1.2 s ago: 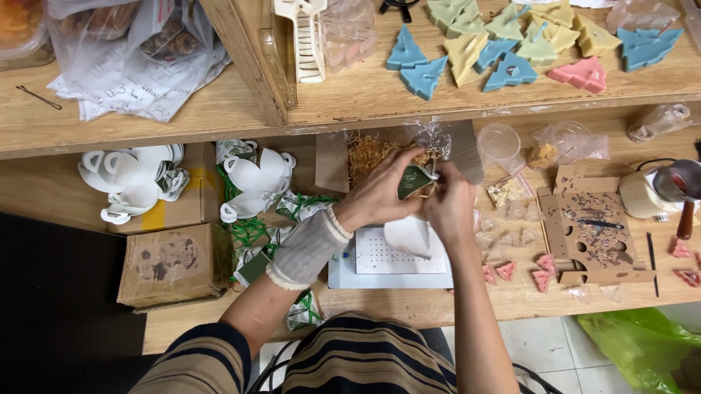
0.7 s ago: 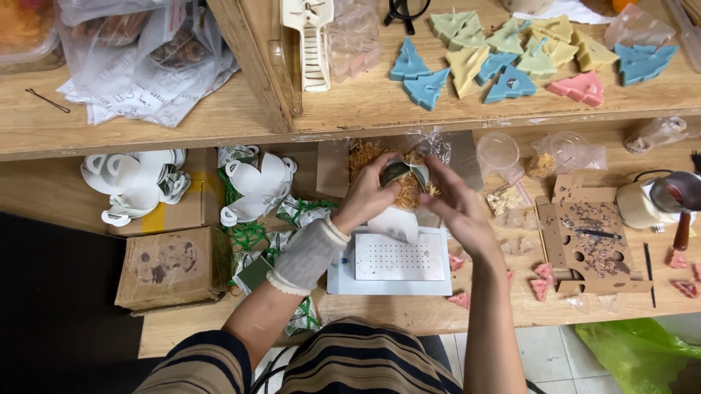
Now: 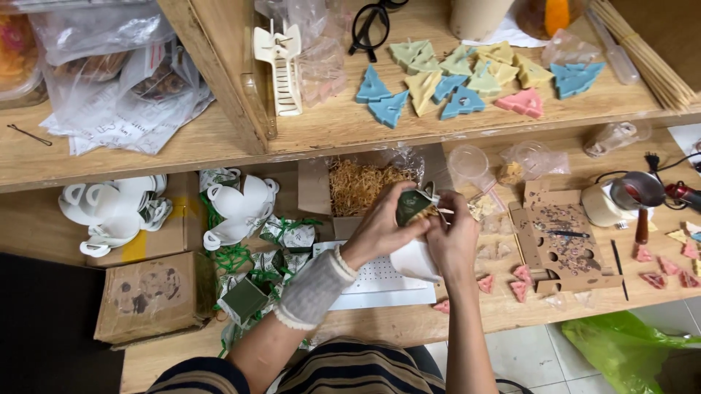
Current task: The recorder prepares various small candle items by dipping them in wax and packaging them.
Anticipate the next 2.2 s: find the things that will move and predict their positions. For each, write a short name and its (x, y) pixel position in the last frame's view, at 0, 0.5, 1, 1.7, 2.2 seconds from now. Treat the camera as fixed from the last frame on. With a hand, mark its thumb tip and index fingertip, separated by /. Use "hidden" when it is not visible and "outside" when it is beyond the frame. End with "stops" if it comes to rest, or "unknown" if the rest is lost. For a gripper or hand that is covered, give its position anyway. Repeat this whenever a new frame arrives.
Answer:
green and white paper gift box: (417, 222) (435, 241) (505, 283) (502, 333) (493, 333)
left hand: (427, 225)/(414, 186) (416, 204)/(434, 211) (473, 271)/(470, 237) (490, 339)/(474, 297) (470, 337)/(461, 298)
right hand: (437, 217)/(441, 194) (457, 232)/(461, 196) (568, 309)/(553, 257) (539, 379)/(565, 340) outside/(556, 377)

